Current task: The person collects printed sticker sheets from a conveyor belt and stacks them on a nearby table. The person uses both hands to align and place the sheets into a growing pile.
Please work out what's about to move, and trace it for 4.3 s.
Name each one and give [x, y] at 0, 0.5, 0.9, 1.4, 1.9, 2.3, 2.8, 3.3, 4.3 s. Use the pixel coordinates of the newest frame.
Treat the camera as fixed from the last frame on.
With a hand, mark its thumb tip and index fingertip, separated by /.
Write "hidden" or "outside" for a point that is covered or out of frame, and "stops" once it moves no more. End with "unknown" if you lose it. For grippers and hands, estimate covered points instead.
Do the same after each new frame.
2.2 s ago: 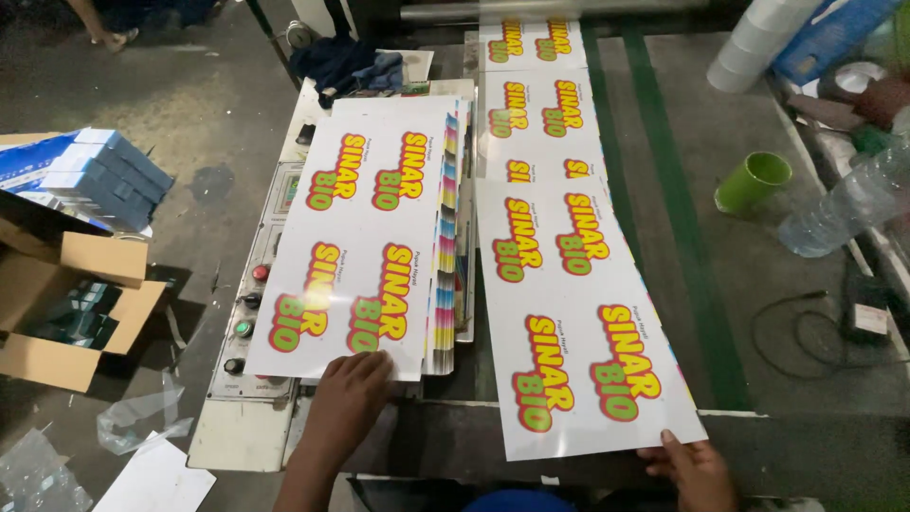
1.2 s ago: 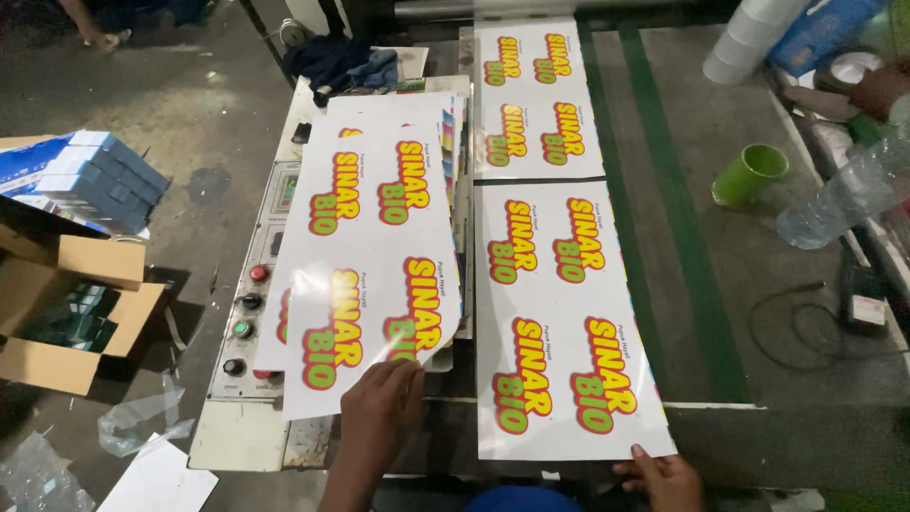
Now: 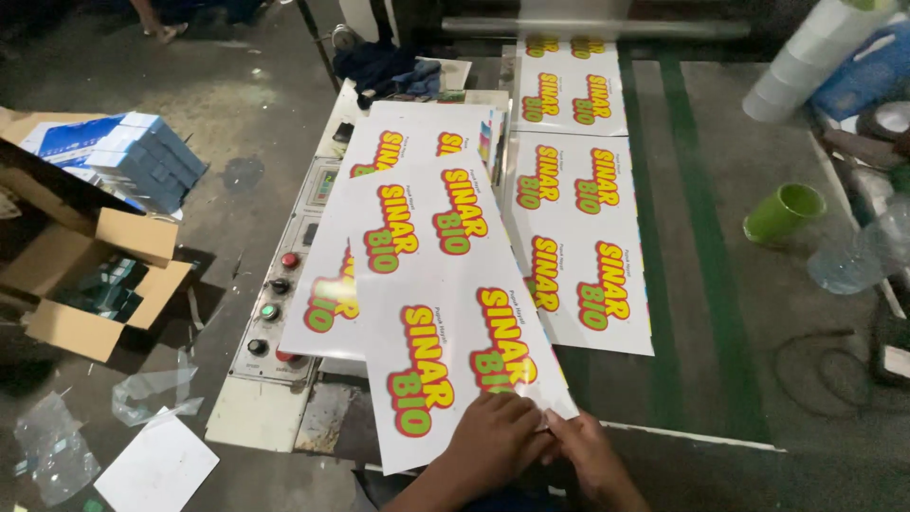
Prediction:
Sinar Bio sticker sheet: [444, 296] [508, 304] [582, 316] [594, 331] [605, 335] [591, 302] [572, 70] stops
Sinar Bio sticker sheet: [373, 192] [373, 192] [373, 192] [373, 192] [413, 221] [410, 228] [405, 220] [431, 230] [547, 288]
left hand: [542, 436]/[533, 423] [423, 358]/[412, 337] [394, 371]/[393, 345] [384, 362]/[379, 356] [361, 317]/[353, 314] [371, 344]/[368, 342] [332, 312]/[325, 306] [438, 364]/[436, 356] [454, 384]/[446, 357]
right hand: [552, 417]/[538, 414] [633, 433]/[626, 423] [683, 457]/[680, 445] [691, 482]/[692, 469] [676, 492]/[680, 480] [645, 449]/[644, 443] [647, 426]/[642, 415] [567, 410]/[562, 391] [630, 430]/[627, 421]

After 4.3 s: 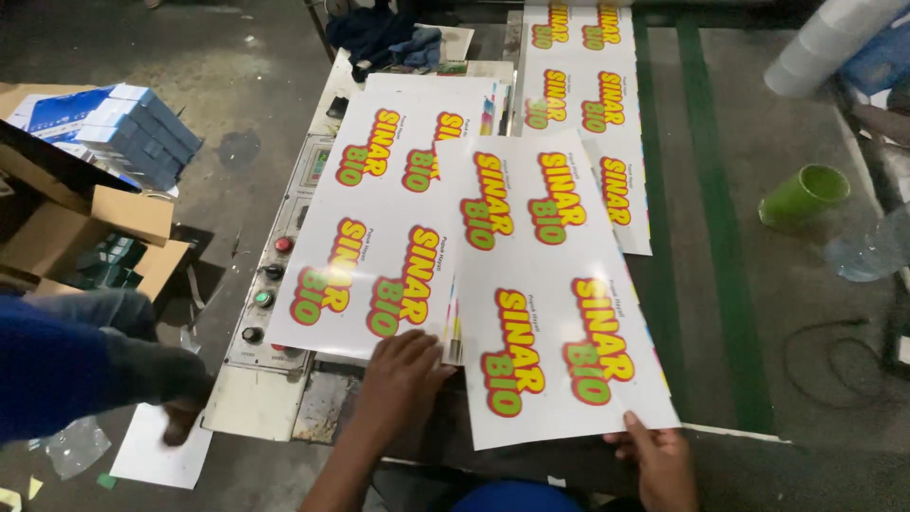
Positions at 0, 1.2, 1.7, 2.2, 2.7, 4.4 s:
Sinar Bio sticker sheet: [543, 277] [582, 294] [581, 256] [568, 211] [563, 199] [560, 95]
Sinar Bio sticker sheet: [387, 216] [399, 228] [397, 231] [391, 231] [372, 248] [576, 302]
left hand: [448, 376]/[440, 349] [417, 350]/[412, 341] [416, 351]/[412, 340] [430, 355]/[425, 345] [443, 364]/[437, 351] [386, 347]/[384, 335]
right hand: [629, 417]/[626, 407] [633, 439]/[631, 428] [637, 396]/[630, 396] [580, 333]/[600, 310] [580, 313]/[593, 292] [650, 428]/[655, 413]

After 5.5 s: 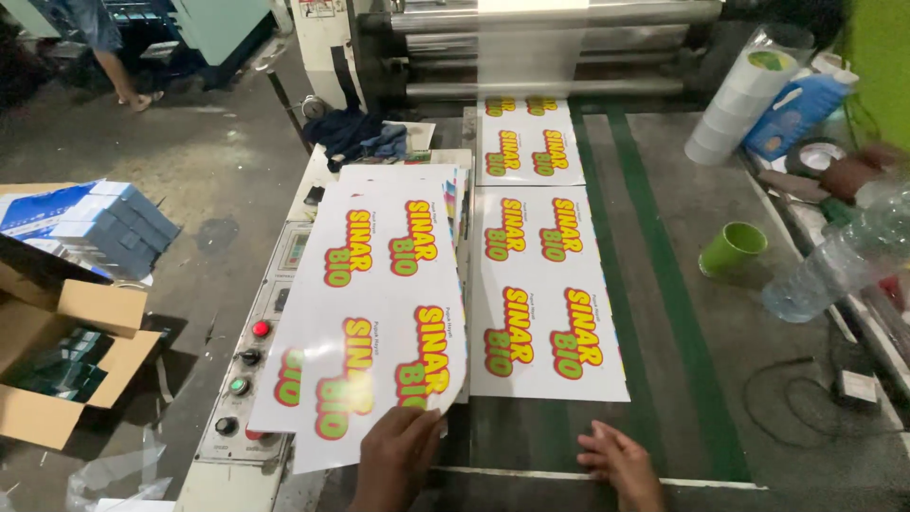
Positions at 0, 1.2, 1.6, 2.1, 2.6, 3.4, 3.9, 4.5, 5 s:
Sinar Bio sticker sheet: [384, 306] [530, 343] [558, 356] [558, 356] [551, 338] [546, 196] stops
Sinar Bio sticker sheet: hidden [363, 291] [362, 293] [365, 289] [365, 295] [412, 326] [446, 339] [562, 346] [577, 362]
Sinar Bio sticker sheet: hidden hidden hidden hidden hidden [344, 304] [344, 304] [344, 304] [406, 297]
left hand: [440, 427]/[435, 416] [398, 443]/[394, 413] [383, 412]/[378, 407] [369, 398]/[363, 391] [370, 396]/[364, 386] [492, 439]/[480, 438] [461, 446]/[455, 426] [383, 441]/[384, 414] [381, 427]/[380, 415]
right hand: [598, 429]/[593, 426] [628, 450]/[624, 443] [640, 453]/[639, 445] [647, 492]/[649, 483] [622, 449]/[619, 447] [531, 450]/[520, 432] [567, 450]/[560, 444] [657, 480]/[658, 471] [666, 510]/[670, 501]

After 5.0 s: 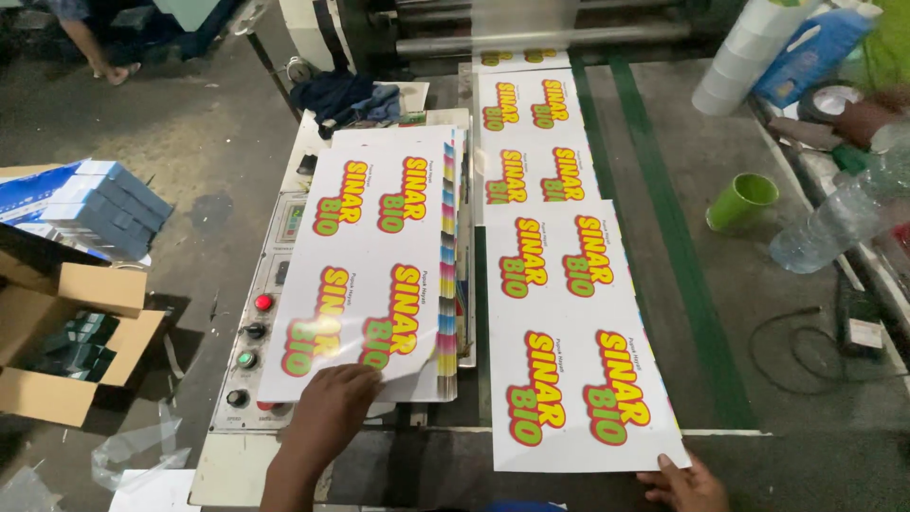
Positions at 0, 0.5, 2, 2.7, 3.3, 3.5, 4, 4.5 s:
Sinar Bio sticker sheet: [572, 321] [555, 316] [479, 98] stops
Sinar Bio sticker sheet: [365, 256] [355, 264] [420, 325] [530, 332] [567, 334] [563, 324] [532, 301] [514, 196]
Sinar Bio sticker sheet: hidden hidden [342, 263] [342, 263] [351, 258] [367, 262] [370, 268] [360, 280]
left hand: [377, 394]/[376, 383] [349, 366]/[344, 360] [481, 423]/[474, 403] [388, 397]/[383, 389] [388, 385]/[383, 377] [399, 389]/[393, 384] [408, 391]/[403, 381] [416, 394]/[410, 385]
right hand: [662, 457]/[666, 449] [643, 448]/[644, 434] [570, 420]/[565, 416] unknown

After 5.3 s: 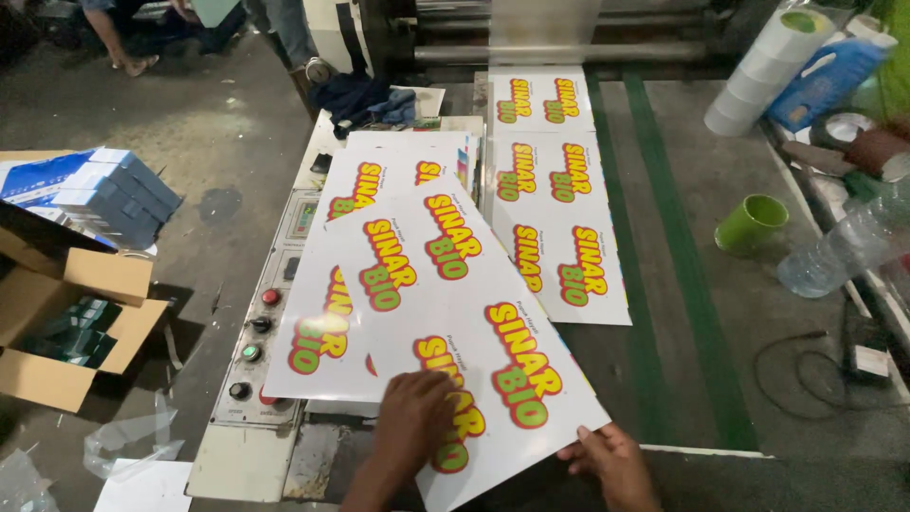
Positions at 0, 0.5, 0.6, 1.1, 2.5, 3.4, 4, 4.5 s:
Sinar Bio sticker sheet: [452, 316] [543, 330] [559, 333] [576, 335] [532, 80] stops
Sinar Bio sticker sheet: [338, 263] [338, 263] [338, 263] [376, 247] [397, 283] [497, 318] [567, 342] [569, 337]
left hand: [455, 405]/[451, 388] [405, 407]/[401, 368] [402, 399]/[399, 376] [374, 359]/[368, 352] [442, 404]/[438, 396] [410, 398]/[400, 361] [375, 367]/[373, 359] [408, 386]/[402, 383]
right hand: [581, 430]/[575, 430] [659, 458]/[654, 452] [666, 466]/[665, 456] [668, 480]/[669, 467] [594, 434]/[589, 424] [609, 440]/[602, 435] [650, 464]/[651, 451] [653, 478]/[655, 465]

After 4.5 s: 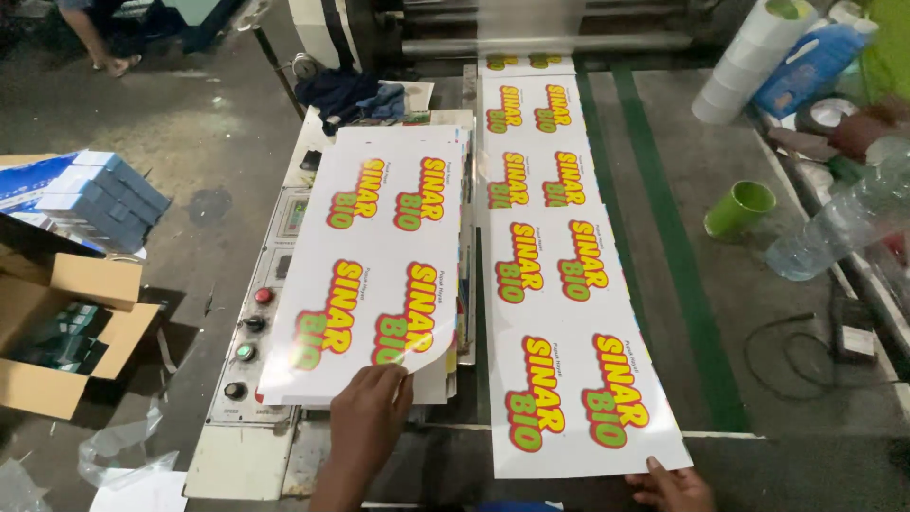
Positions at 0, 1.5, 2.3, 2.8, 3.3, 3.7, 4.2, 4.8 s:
Sinar Bio sticker sheet: [566, 327] [540, 160] stops
Sinar Bio sticker sheet: [375, 256] [424, 296] hidden hidden [566, 334] [560, 321] [558, 284] [550, 232]
Sinar Bio sticker sheet: hidden [334, 265] [334, 265] [352, 262] [378, 258] [386, 263] [379, 279] [425, 308]
left hand: [408, 381]/[402, 377] [514, 420]/[507, 414] [408, 408]/[401, 363] [371, 360]/[366, 352] [409, 387]/[403, 378] [421, 388]/[416, 380] [424, 385]/[419, 379] [515, 424]/[508, 416]
right hand: [651, 463]/[653, 450] [536, 417]/[521, 415] unknown

